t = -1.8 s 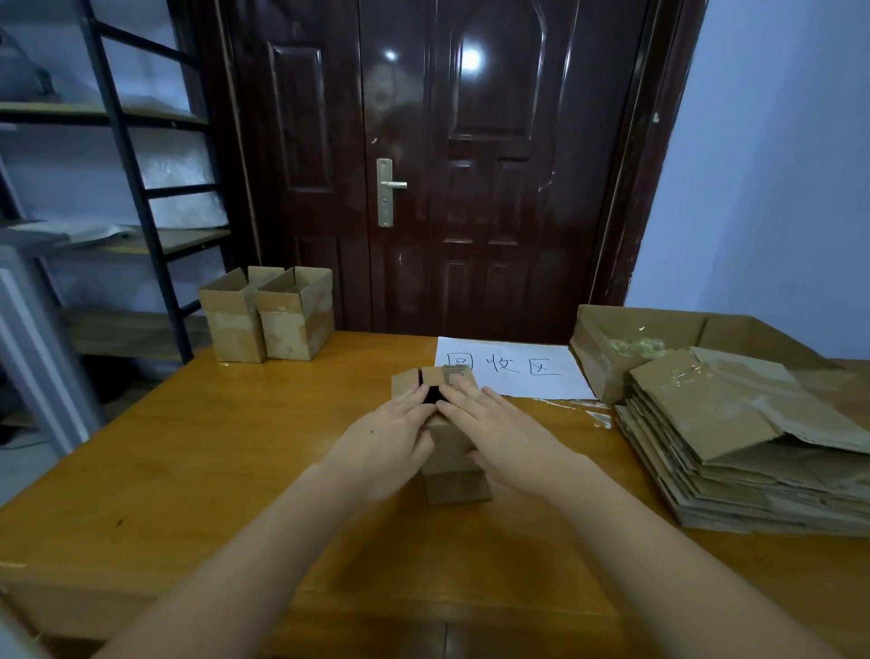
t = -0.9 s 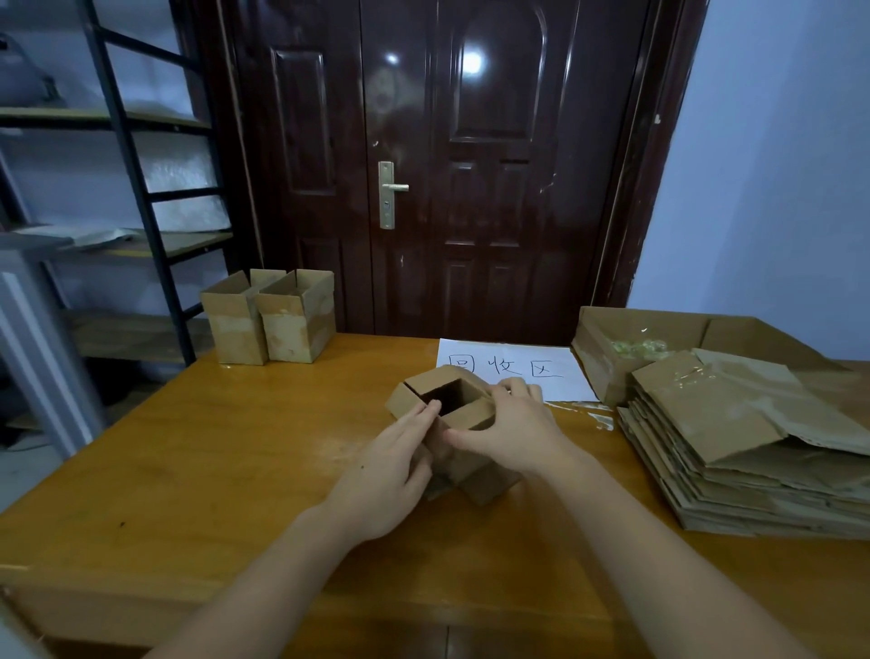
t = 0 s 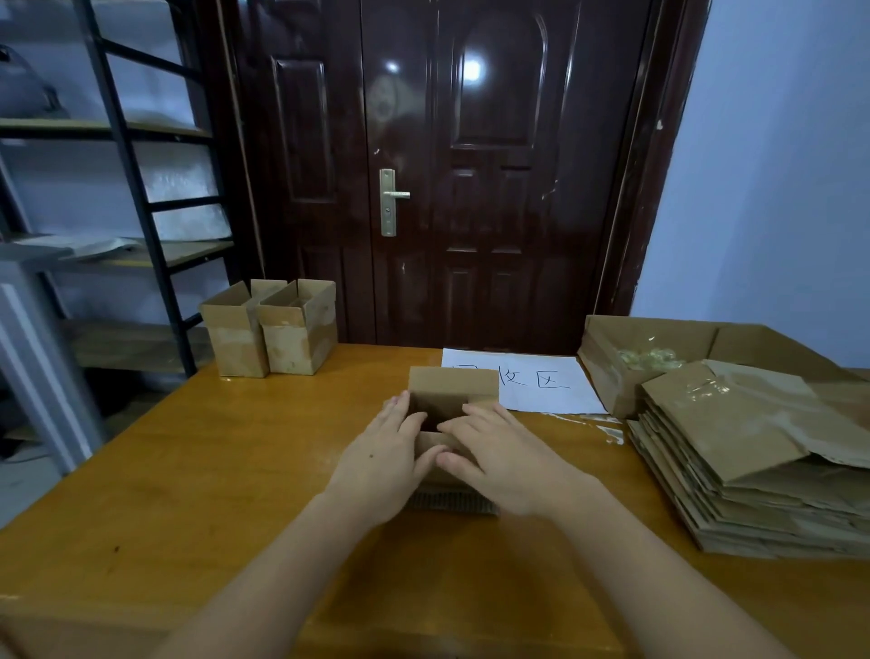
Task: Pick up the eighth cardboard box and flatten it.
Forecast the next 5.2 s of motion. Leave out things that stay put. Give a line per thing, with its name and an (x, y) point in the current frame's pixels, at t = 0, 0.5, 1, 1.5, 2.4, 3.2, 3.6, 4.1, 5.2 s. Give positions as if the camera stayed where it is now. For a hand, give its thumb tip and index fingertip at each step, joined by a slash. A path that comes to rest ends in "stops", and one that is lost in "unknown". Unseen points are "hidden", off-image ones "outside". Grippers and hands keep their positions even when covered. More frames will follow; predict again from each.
small brown cardboard box: (453, 435) (459, 435) (467, 439) (462, 431) (478, 423) (481, 471) (474, 474) (502, 478) (752, 425)
left hand: (442, 439)/(424, 401) (452, 437)/(424, 398) (450, 467)/(440, 413) (479, 476)/(468, 418) (460, 413)/(456, 426) (474, 450)/(453, 431) (484, 468)/(451, 453) (496, 474)/(490, 417) (764, 430)/(684, 392)
right hand: (439, 449)/(436, 422) (486, 446)/(504, 410) (493, 430)/(521, 393) (466, 417)/(481, 382) (531, 393)/(527, 361) (492, 467)/(511, 426) (490, 470)/(502, 446) (510, 419)/(529, 393) (803, 422)/(815, 431)

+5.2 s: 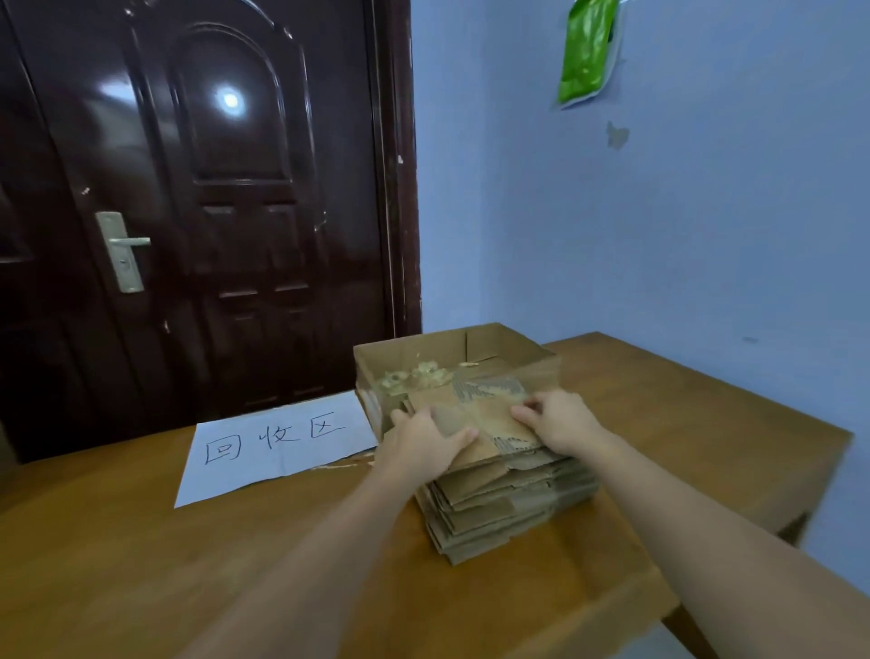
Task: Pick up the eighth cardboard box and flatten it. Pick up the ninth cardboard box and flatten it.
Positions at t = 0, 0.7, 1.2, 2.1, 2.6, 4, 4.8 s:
small brown cardboard box: (478, 421) (474, 442) (472, 441) hidden hidden (403, 427) (403, 427)
small taped cardboard box: outside outside outside outside outside (41, 565) (75, 572)
left hand: (480, 426)/(427, 407) (476, 453)/(459, 427) (470, 448)/(461, 427) outside outside (82, 643)/(22, 559) (63, 595)/outside
right hand: (510, 408)/(524, 409) (493, 436)/(498, 415) (495, 438)/(497, 419) (9, 473)/outside outside (6, 616)/(122, 498) (81, 587)/(119, 481)

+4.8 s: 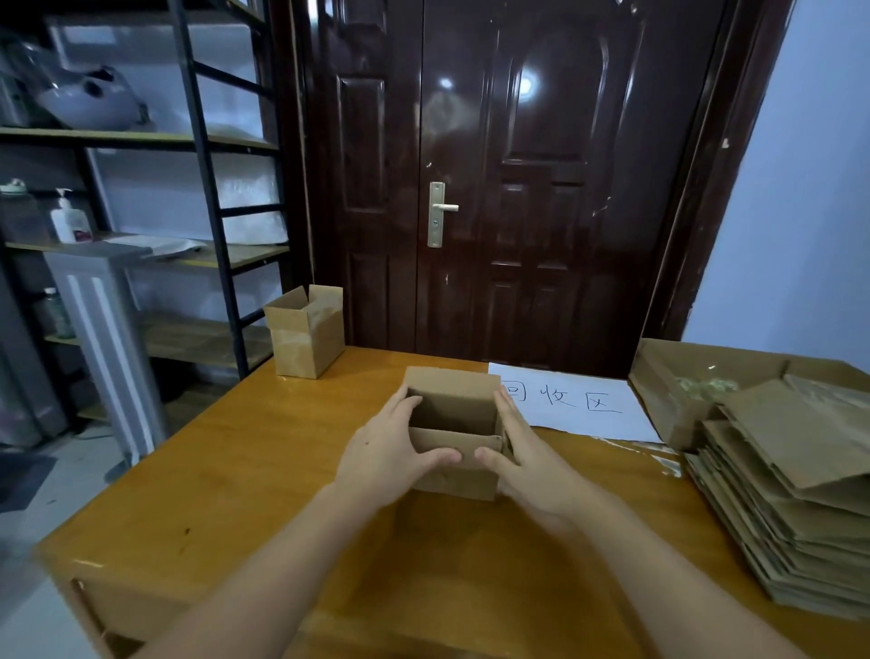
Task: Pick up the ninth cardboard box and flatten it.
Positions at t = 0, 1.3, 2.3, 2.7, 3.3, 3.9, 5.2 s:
small taped cardboard box: (455, 435) (507, 411) (542, 504) (535, 499) (535, 492) (525, 478) (513, 464)
left hand: (462, 447)/(422, 387) (455, 394)/(440, 369) (559, 552)/(529, 470) (556, 512)/(545, 470) (572, 524)/(548, 464) (578, 508)/(548, 461) (539, 506)/(521, 447)
right hand: (472, 447)/(493, 386) (535, 410)/(565, 360) (552, 516)/(543, 478) (595, 519)/(572, 464) (565, 483)/(571, 471) (563, 479)/(557, 465) (522, 488)/(529, 450)

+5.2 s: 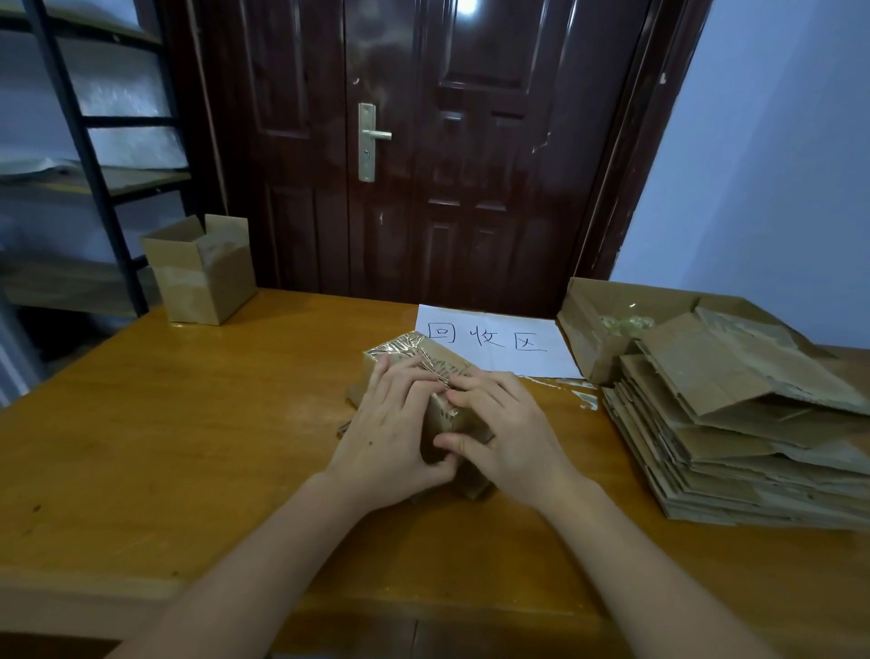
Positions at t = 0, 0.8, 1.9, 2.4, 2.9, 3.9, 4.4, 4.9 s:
small taped cardboard box: (428, 408) (440, 413) (430, 411) (433, 416) (436, 417) (441, 419) stops
strip of clear packing tape: (431, 368) (431, 368) (431, 368) (424, 374) (421, 377) (427, 365) (447, 367) (446, 385)
left hand: (457, 448)/(441, 389) (455, 459)/(435, 377) (452, 453)/(429, 371) (454, 456)/(427, 371) (455, 457)/(426, 367) (452, 461)/(420, 356) (447, 461)/(427, 358) (429, 449)/(424, 361)
right hand: (439, 431)/(449, 392) (442, 428)/(445, 391) (426, 395)/(429, 391) (432, 417)/(428, 401) (436, 398)/(438, 398) (429, 397)/(419, 400) (459, 392)/(455, 399) (442, 411)/(427, 400)

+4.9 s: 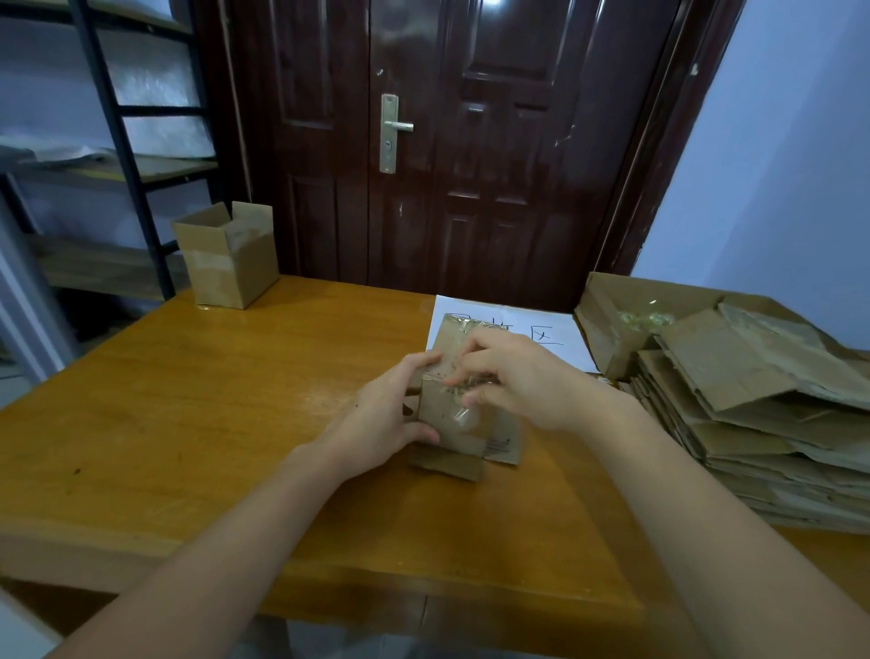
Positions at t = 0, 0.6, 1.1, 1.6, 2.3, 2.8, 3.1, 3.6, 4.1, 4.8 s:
small taped cardboard box: (459, 401) (469, 407) (465, 412) (461, 409) (456, 395) (456, 400) (459, 397) (470, 398) (468, 394) (480, 388)
strip of clear packing tape: (462, 370) (456, 368) (440, 374) (432, 379) (455, 380) (445, 367) (464, 338) (451, 350) (480, 352) (518, 327)
left hand: (443, 433)/(441, 348) (475, 433)/(436, 351) (456, 430)/(434, 347) (453, 428)/(436, 344) (450, 425)/(432, 340) (445, 424)/(431, 340) (443, 423)/(434, 340) (467, 406)/(443, 327) (462, 398)/(439, 327) (466, 397)/(447, 327)
right hand: (458, 396)/(443, 385) (452, 366)/(451, 367) (435, 375)/(435, 380) (432, 393)/(434, 390) (452, 408)/(456, 409) (447, 359)/(445, 360) (469, 315)/(470, 307) (454, 356)/(455, 353) (483, 346)/(490, 359) (528, 324)/(528, 332)

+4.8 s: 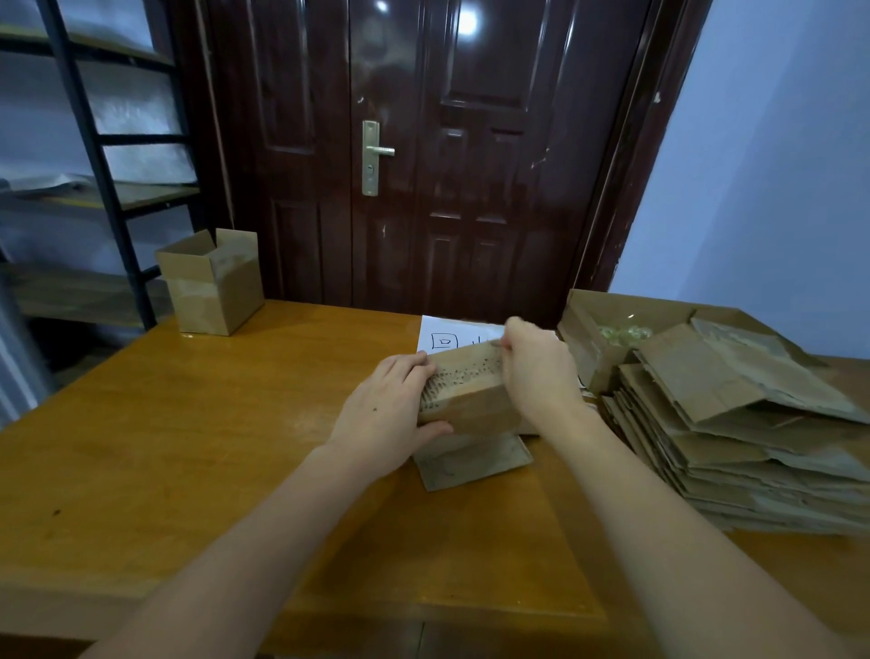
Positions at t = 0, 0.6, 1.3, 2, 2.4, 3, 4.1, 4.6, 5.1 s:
small taped cardboard box: (469, 408) (462, 413) (450, 403) (453, 402) (455, 400) (455, 406) stops
strip of clear packing tape: (503, 347) (495, 374) (489, 362) (497, 365) (496, 360) (488, 373) (504, 383) (497, 368) (497, 381)
left hand: (455, 418)/(434, 349) (493, 414)/(454, 343) (483, 406)/(448, 343) (481, 404)/(447, 342) (479, 404)/(449, 342) (502, 419)/(460, 366) (478, 432)/(455, 368) (477, 432)/(456, 369) (465, 436)/(455, 370)
right hand: (513, 343)/(513, 351) (487, 385)/(505, 377) (495, 365)/(497, 371) (507, 369)/(504, 378) (514, 369)/(508, 372) (485, 409)/(487, 390) (508, 365)/(506, 382) (480, 367)/(486, 358) (504, 367)/(509, 355)

